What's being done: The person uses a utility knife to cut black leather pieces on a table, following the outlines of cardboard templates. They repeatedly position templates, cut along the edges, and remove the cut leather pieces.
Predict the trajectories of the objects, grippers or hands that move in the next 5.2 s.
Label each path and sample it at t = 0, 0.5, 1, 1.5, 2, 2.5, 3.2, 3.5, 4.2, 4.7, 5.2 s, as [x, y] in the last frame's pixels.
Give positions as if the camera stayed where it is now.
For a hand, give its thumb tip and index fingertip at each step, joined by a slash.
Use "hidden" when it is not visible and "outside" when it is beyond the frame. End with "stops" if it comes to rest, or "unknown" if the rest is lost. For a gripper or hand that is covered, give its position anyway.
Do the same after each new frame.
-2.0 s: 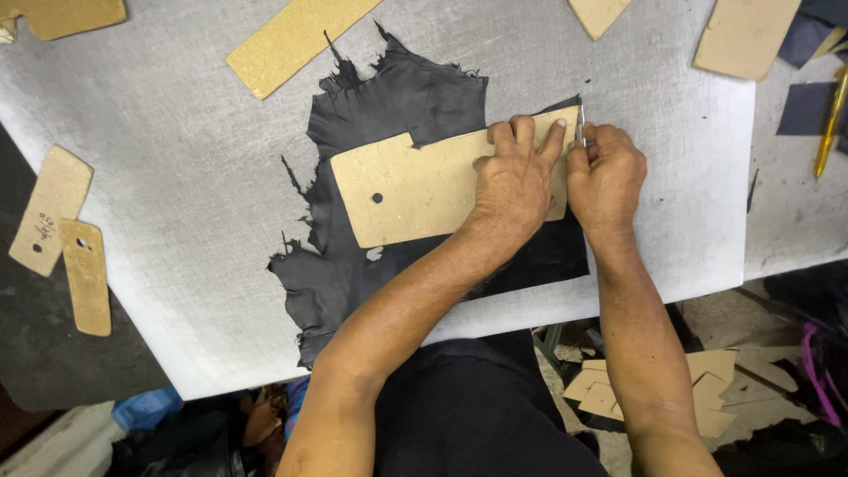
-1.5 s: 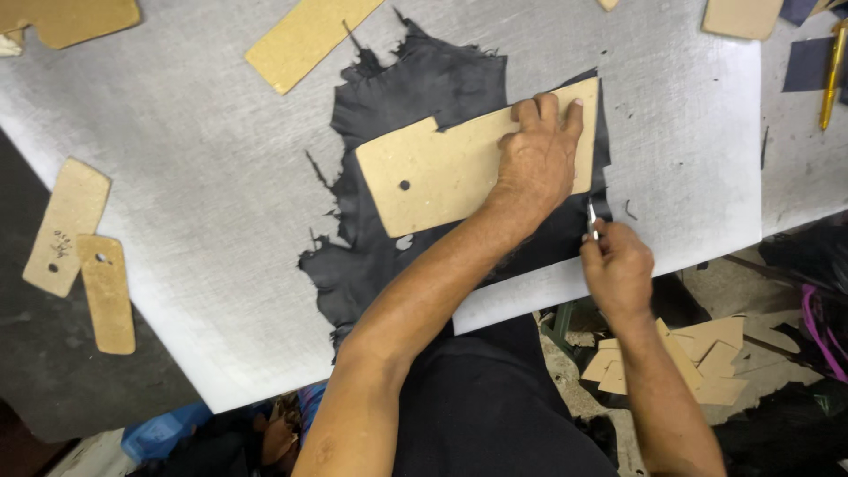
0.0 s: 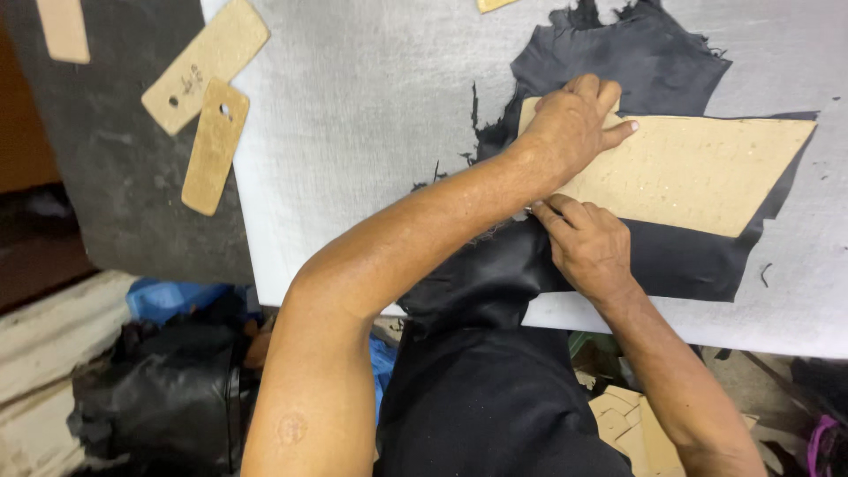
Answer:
silver utility knife: [533, 209] [702, 218] [756, 219] [740, 205] outside outside outside outside [801, 242] [756, 314] outside
large notched cardboard template: [666, 170] [605, 143] [596, 163] outside outside outside outside outside outside outside [815, 416]
large notched black leather panel: hidden hidden hidden [822, 186] outside outside outside [815, 139] hidden hidden hidden
left hand: [549, 135]/[630, 121] [544, 116]/[610, 104] [593, 160]/[620, 92] [594, 130]/[617, 71] [618, 177]/[619, 129] [819, 193]/outside [675, 136]/[647, 117] [651, 165]/[634, 159] outside [588, 36]/[579, 19] [716, 347]/[721, 329]
right hand: [554, 222]/[539, 204] [727, 243]/[710, 213] [749, 220]/[773, 204] [751, 201]/[770, 205] outside outside outside outside outside [734, 295]/[742, 269] [767, 472]/[772, 470]

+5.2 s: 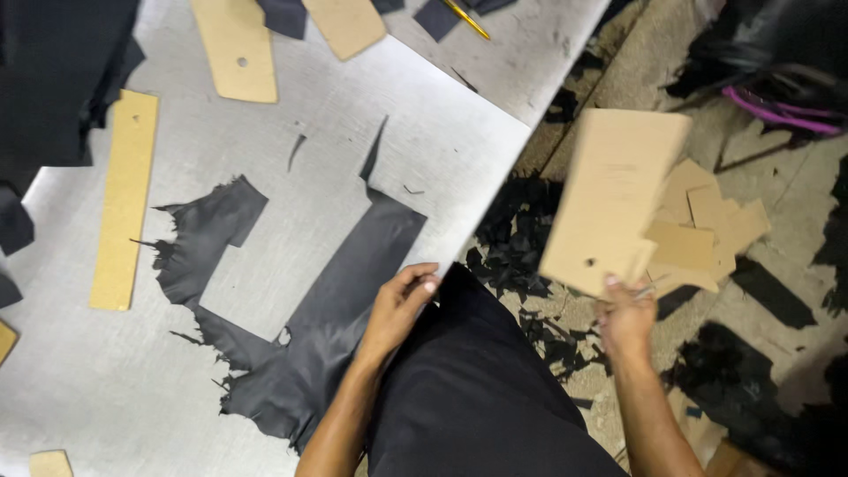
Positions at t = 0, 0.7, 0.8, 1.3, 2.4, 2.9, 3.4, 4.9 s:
silver utility knife: [643, 291] [395, 192] [299, 181] [204, 174] hidden [337, 251] [329, 245] [264, 180]
ragged black leather hide: [302, 351] [287, 332] [276, 336] [284, 342] [287, 339] [271, 332] stops
small rounded yellow cardboard template: outside outside outside outside outside [61, 473] [225, 245] [197, 239]
left hand: [431, 283]/[433, 264] [193, 356]/[185, 346] [164, 344]/[154, 339] [148, 287]/[134, 299] [225, 313]/[175, 291] outside [259, 263]/[232, 240] [274, 246]/[237, 211]
right hand: [612, 279]/[616, 273] [395, 191]/[396, 184] [301, 185]/[299, 175] [220, 194]/[230, 181] [326, 166]/[335, 154] [344, 255]/[344, 246] [330, 246]/[330, 239] [285, 187]/[282, 179]

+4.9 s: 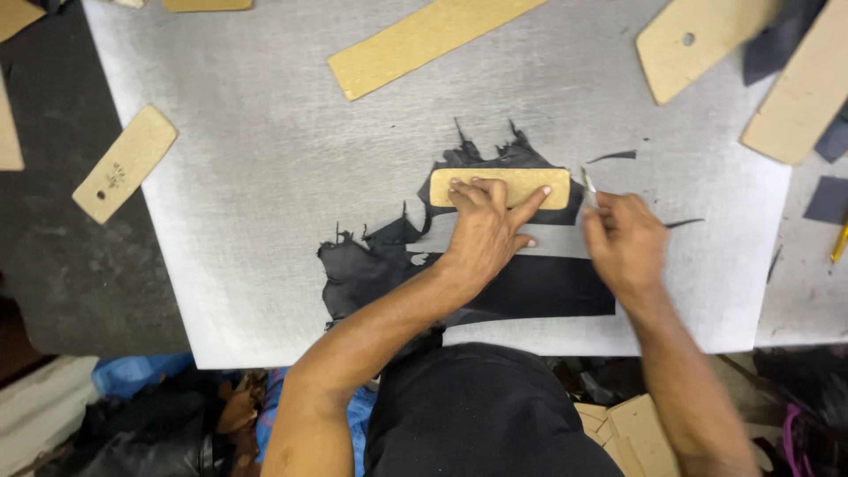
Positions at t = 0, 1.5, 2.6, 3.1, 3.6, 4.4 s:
silver utility knife: [588, 186] [441, 241] [543, 187] [638, 165] [760, 137] [760, 137]
ragged black leather hide: [497, 285] [497, 285] [497, 285] [497, 285] [497, 285] [434, 293]
small rounded yellow cardboard template: [500, 188] [499, 202] [394, 110] stops
short black leather strip: hidden hidden [490, 186] [783, 98] [845, 69] [845, 69]
small jagged black leather scraps: hidden hidden [485, 147] [513, 145] [562, 203] [581, 224]
left hand: [530, 243]/[538, 186] [493, 190]/[514, 191] [437, 141]/[433, 122] [459, 146]/[459, 133] [540, 233]/[540, 221] [389, 256]/[366, 237]
right hand: [593, 208]/[599, 199] [453, 250]/[446, 242] [545, 189]/[557, 181] [762, 116]/[785, 98] [646, 206]/[665, 184] [590, 221]/[605, 217]

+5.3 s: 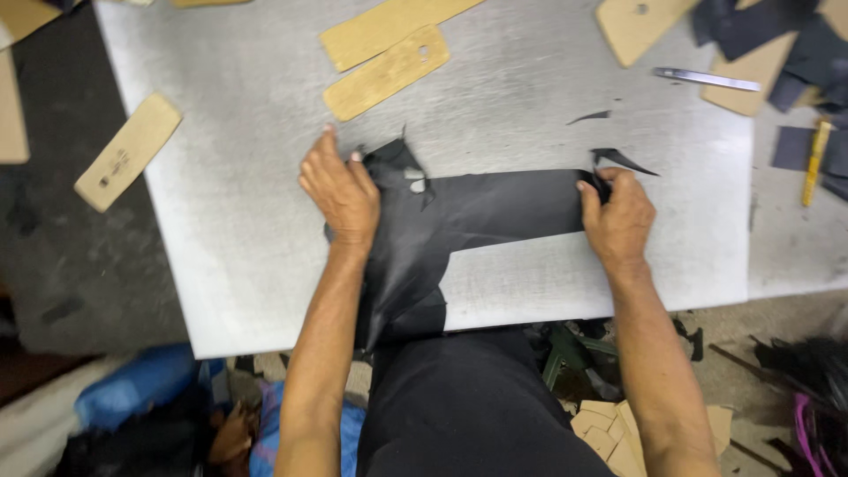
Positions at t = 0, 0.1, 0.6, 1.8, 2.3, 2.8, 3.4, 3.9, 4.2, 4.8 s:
silver utility knife: [708, 80] [708, 80] [708, 80] [708, 80] [708, 80] [708, 80] [708, 80] [651, 66] [620, 130] [453, 186]
ragged black leather hide: [444, 219] [435, 224] [445, 209] [373, 223] stops
long tapered beige cardboard template: [746, 69] [746, 69] [746, 69] [783, 4] outside [523, 217] [521, 214] [509, 208] [513, 213] [519, 209]
left hand: [366, 161]/[352, 135] [398, 196]/[388, 169] [483, 253]/[441, 196] [408, 187]/[387, 137] [393, 241]/[387, 224] [461, 259]/[452, 233] [456, 255]/[449, 234] [540, 292]/[537, 261] [547, 287]/[524, 233] [537, 282]/[522, 234]
right hand: [582, 184]/[601, 177] [583, 184]/[602, 171] [606, 178]/[624, 158] [737, 102]/[774, 103] outside [603, 213]/[617, 188] [585, 238]/[589, 222] [680, 87]/[681, 67] [639, 145]/[633, 139] [483, 199]/[464, 183]

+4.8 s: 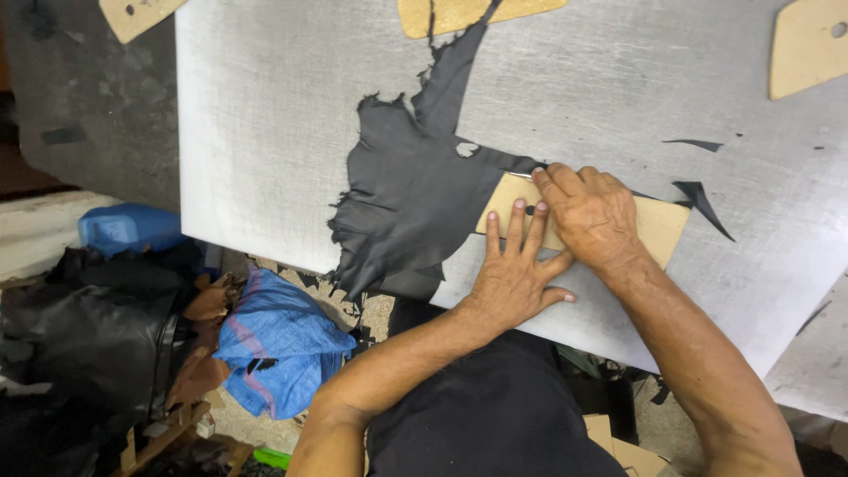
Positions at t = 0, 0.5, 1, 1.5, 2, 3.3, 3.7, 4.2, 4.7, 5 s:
silver utility knife: [526, 174] [691, 227] [494, 210] [463, 268] [556, 258] [780, 263] [803, 249] [566, 197] [447, 135] [558, 279]
ragged black leather hide: [424, 192] [424, 192] [424, 192] [424, 192] [424, 192] [424, 192] [424, 192] [430, 163] [428, 196] [378, 228]
long tapered beige cardboard template: [583, 223] [562, 223] [582, 223] [582, 232] [574, 215] outside hidden hidden hidden outside
left hand: [572, 303]/[576, 249] [542, 261]/[557, 228] [553, 191]/[564, 199] [560, 204]/[577, 211] [531, 192]/[594, 197] outside [693, 350]/[727, 317] [352, 239]/[320, 229] [308, 232]/[304, 230] [264, 212]/[268, 207]
right hand: [553, 199]/[540, 174] [716, 249]/[717, 246] [483, 215]/[488, 210] [458, 267]/[466, 264] [495, 245]/[485, 230] [792, 253]/[796, 265] [803, 259]/[803, 253] [576, 192]/[577, 174] [452, 145]/[462, 146] [527, 271]/[530, 260]

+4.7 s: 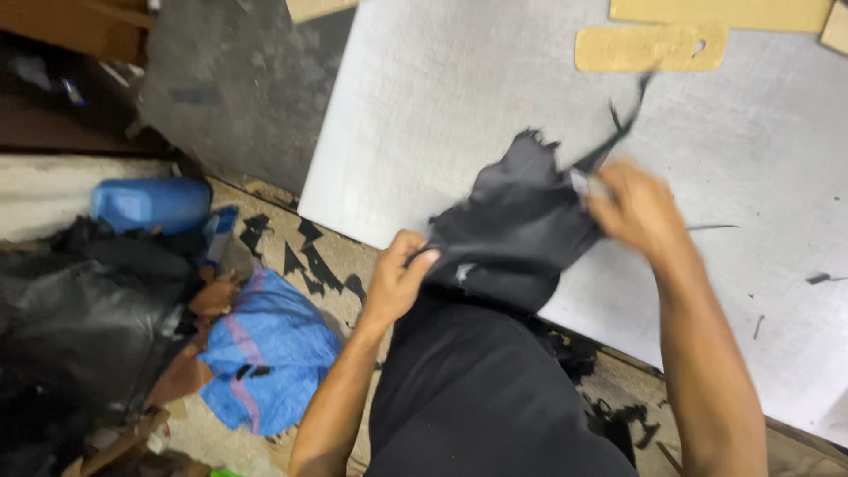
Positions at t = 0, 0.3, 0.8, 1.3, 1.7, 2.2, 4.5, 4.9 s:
silver utility knife: [583, 186] [672, 349] [732, 312] [792, 276] [841, 246] outside stops
ragged black leather hide: [510, 232] [473, 243] [523, 333] [673, 367] [804, 277] [767, 262] [764, 230] [731, 251]
left hand: [434, 250]/[427, 247] [434, 228]/[428, 223] [495, 298]/[507, 297] [609, 293]/[595, 286] [706, 215]/[697, 173] [643, 211]/[623, 190] [622, 202]/[625, 181] [615, 205]/[612, 187]
right hand: [589, 197]/[595, 199] [641, 332]/[649, 322] [563, 393]/[546, 335] [693, 422]/[677, 404] outside [750, 274]/[774, 246] outside [659, 213]/[670, 186]

